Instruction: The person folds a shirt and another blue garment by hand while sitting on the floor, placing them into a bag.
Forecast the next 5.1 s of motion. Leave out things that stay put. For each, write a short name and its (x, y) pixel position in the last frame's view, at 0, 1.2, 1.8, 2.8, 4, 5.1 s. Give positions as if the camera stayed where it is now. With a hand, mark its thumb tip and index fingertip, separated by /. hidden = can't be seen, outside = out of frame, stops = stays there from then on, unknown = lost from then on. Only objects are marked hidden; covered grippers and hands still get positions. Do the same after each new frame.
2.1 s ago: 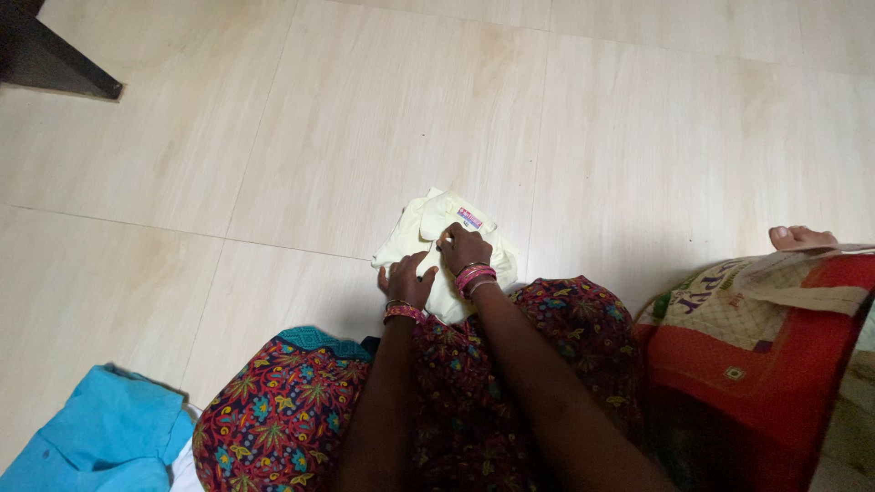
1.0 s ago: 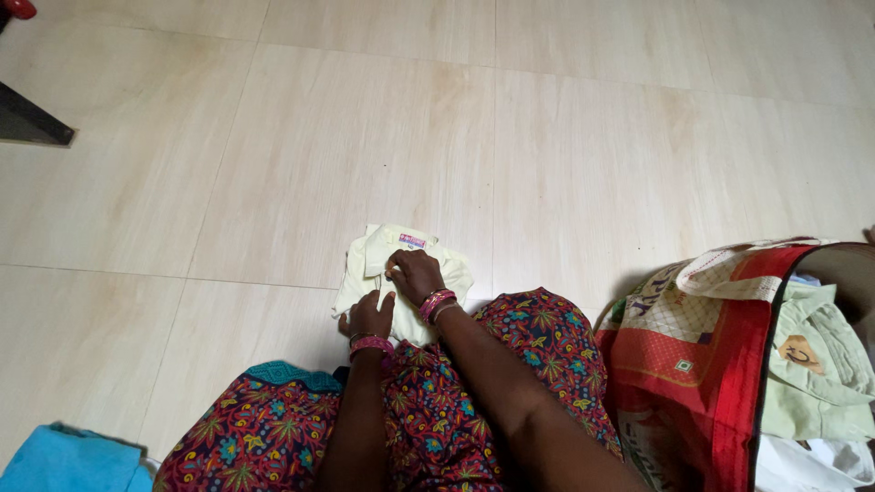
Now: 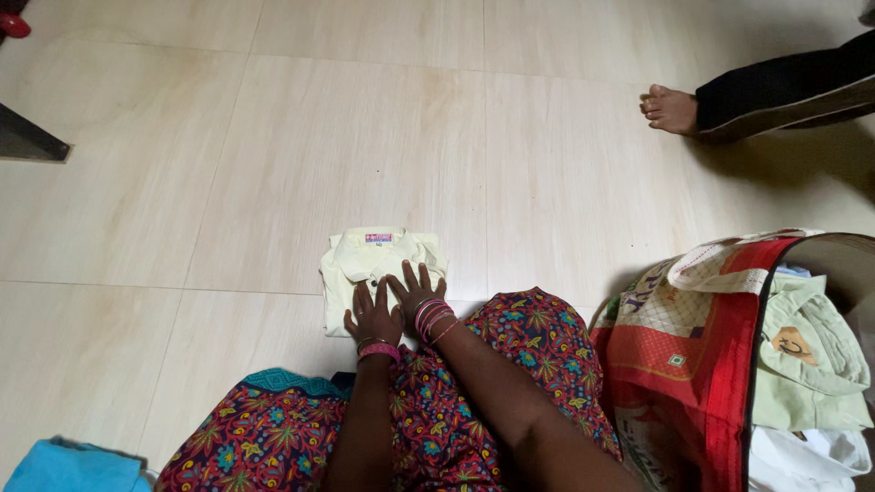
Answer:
pale yellow collared shirt: (383, 279) (379, 293) (379, 300) (384, 305) (381, 305) (387, 296)
left hand: (398, 308)/(382, 278) (352, 316)/(313, 312) (362, 314)/(347, 305) (364, 316)/(342, 299) (360, 320)/(349, 301) (311, 324)/(331, 312)
right hand: (396, 312)/(389, 274) (411, 292)/(444, 268) (404, 287)/(428, 282) (404, 307)/(405, 276) (396, 300)/(383, 302) (429, 294)/(413, 297)

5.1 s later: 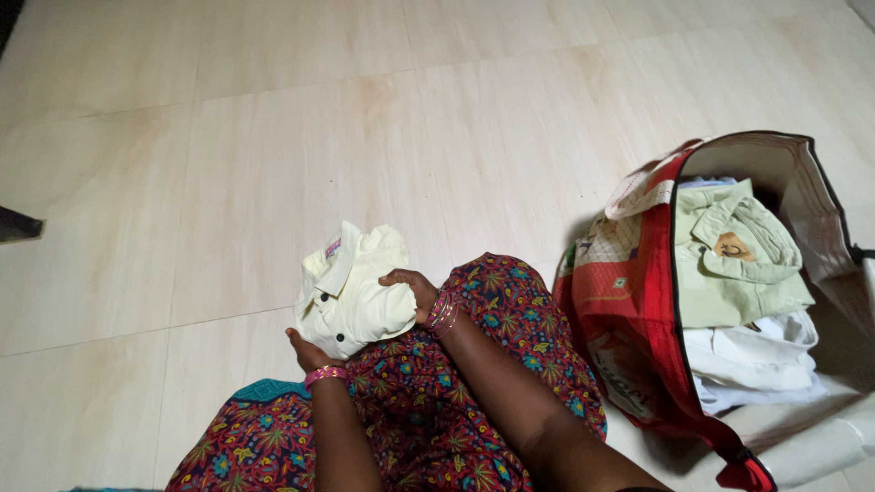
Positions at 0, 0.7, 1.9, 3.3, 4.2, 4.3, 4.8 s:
pale yellow collared shirt: (353, 291) (749, 149) (731, 259) (732, 230) (714, 251) stops
left hand: (290, 331)/(310, 321) (311, 318)/(324, 313) (315, 320)/(328, 315) (318, 319)/(328, 315) (294, 335)/(293, 325) (281, 345)/(281, 335) outside
right hand: (383, 278)/(371, 284) (734, 233)/(717, 217) (743, 270)/(729, 262) (760, 243)/(843, 253) (735, 238)/(739, 211) (716, 251)/(714, 226) outside

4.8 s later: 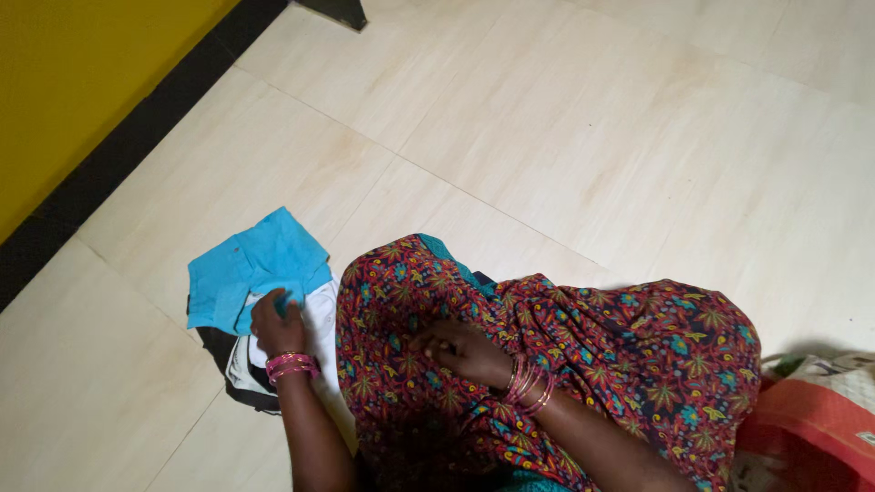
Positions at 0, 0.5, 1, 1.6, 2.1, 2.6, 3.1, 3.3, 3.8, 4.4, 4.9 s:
bright blue shirt: (256, 271) (259, 263) (365, 229) (563, 228) (571, 226) (624, 234) (664, 242) (658, 239) (677, 263) (824, 306) outside
left hand: (293, 300)/(282, 289) (255, 294)/(248, 292) (435, 258)/(430, 224) (582, 299)/(590, 287) (601, 308)/(622, 299) (558, 297)/(542, 252) (482, 223)/(487, 219) (472, 213)/(480, 211) (670, 319)/(681, 283) (567, 288)/(577, 263) (631, 296)/(629, 219)
right hand: (433, 356)/(417, 344) (466, 338)/(450, 332) (520, 281)/(498, 272) (664, 261)/(622, 242) (576, 322)/(589, 266) (822, 283)/(764, 236) outside outside (655, 332)/(663, 282) outside outside

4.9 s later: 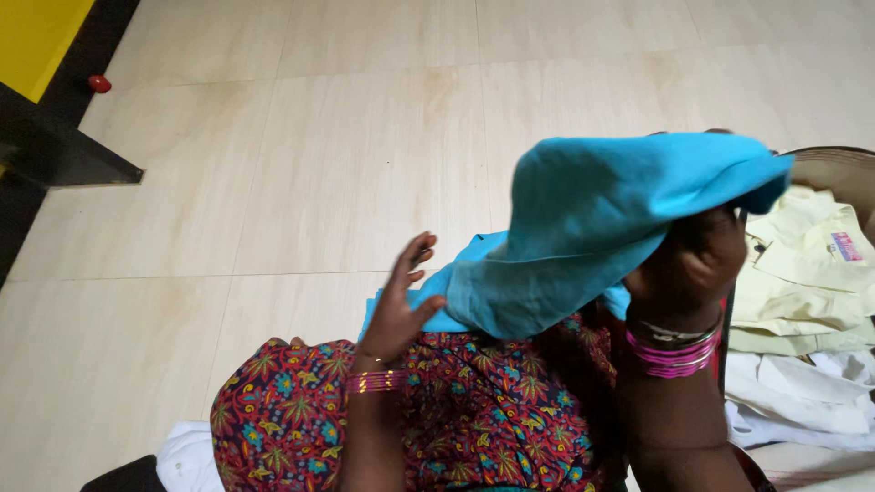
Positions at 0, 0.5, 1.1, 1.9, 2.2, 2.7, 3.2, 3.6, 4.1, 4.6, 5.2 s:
bright blue shirt: (574, 230) (529, 205) (433, 353) (397, 365) (391, 379) (403, 374) (418, 365) stops
left hand: (440, 295)/(417, 235) (346, 312)/(355, 275) (456, 311)/(460, 287) (343, 309)/(345, 294) (298, 362)/(301, 347) (334, 340)/(338, 329) (436, 326)/(432, 310) (438, 321)/(430, 318) (441, 322)/(431, 313) (430, 315)/(425, 316) (429, 321)/(426, 312)
right hand: (730, 186)/(708, 161) (723, 144)/(714, 135) (440, 265)/(425, 230) (485, 322)/(482, 318) (455, 333)/(464, 326) (447, 331)/(448, 321) (454, 311)/(452, 318) (445, 311)/(441, 307) (440, 321)/(447, 312) (430, 314)/(432, 303) (432, 319)/(432, 315)

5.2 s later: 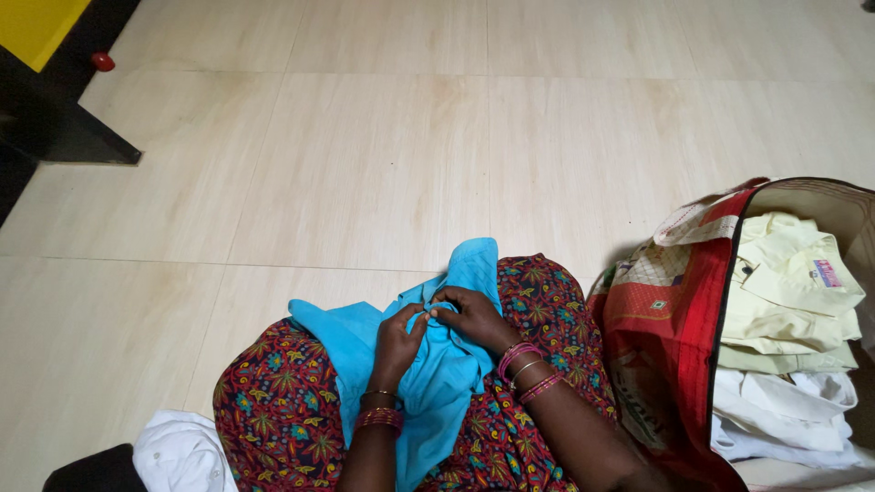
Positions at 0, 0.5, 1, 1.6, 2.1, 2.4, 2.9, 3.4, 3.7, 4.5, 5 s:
left hand: (429, 316)/(426, 307) (427, 315)/(425, 310) (432, 314)/(426, 316) (421, 300)/(421, 309) (422, 303)/(425, 316) (391, 294)/(404, 298) (397, 310)/(398, 295) (437, 325)/(436, 320) (440, 327)/(435, 323) (440, 329)/(437, 319) (424, 320)/(426, 314)
right hand: (433, 313)/(432, 309) (432, 310)/(434, 304) (434, 313)/(435, 302) (428, 312)/(431, 286) (435, 308)/(443, 294) (450, 278)/(461, 267) (444, 315)/(441, 318) (448, 313)/(443, 314) (444, 316)/(445, 317) (439, 318)/(443, 320) (447, 305)/(449, 312)

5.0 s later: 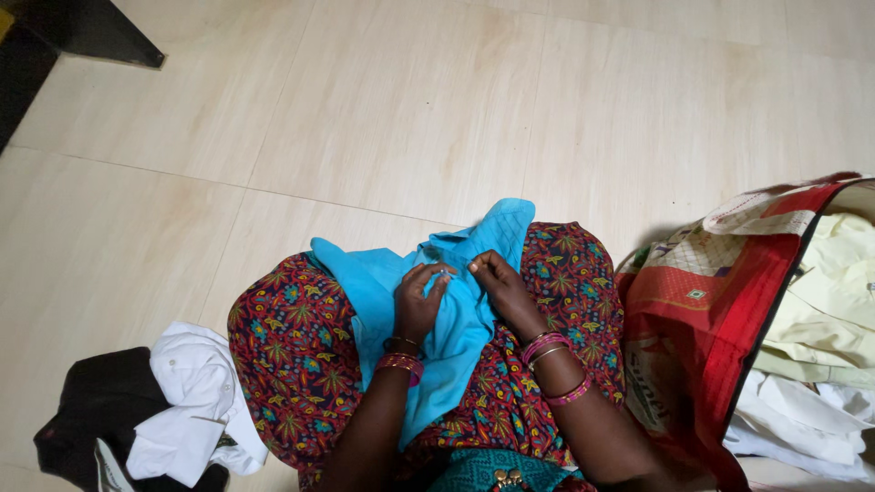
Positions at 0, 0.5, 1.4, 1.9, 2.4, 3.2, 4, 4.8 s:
bright blue shirt: (431, 307) (429, 304) (424, 298) (425, 297) (424, 300) (426, 294) (421, 297) (427, 285)
left hand: (446, 277)/(450, 271) (418, 268)/(417, 260) (467, 293)/(457, 289) (462, 296)/(460, 289) (457, 295)/(459, 288) (410, 275)/(416, 267) (461, 292)/(460, 291) (402, 272)/(408, 270)
right hand: (472, 265)/(472, 272) (463, 306)/(476, 294) (472, 282)/(475, 279) (472, 285)/(467, 286) (465, 285)/(467, 285) (477, 281)/(479, 279) (474, 286)/(489, 278) (540, 247)/(549, 247)

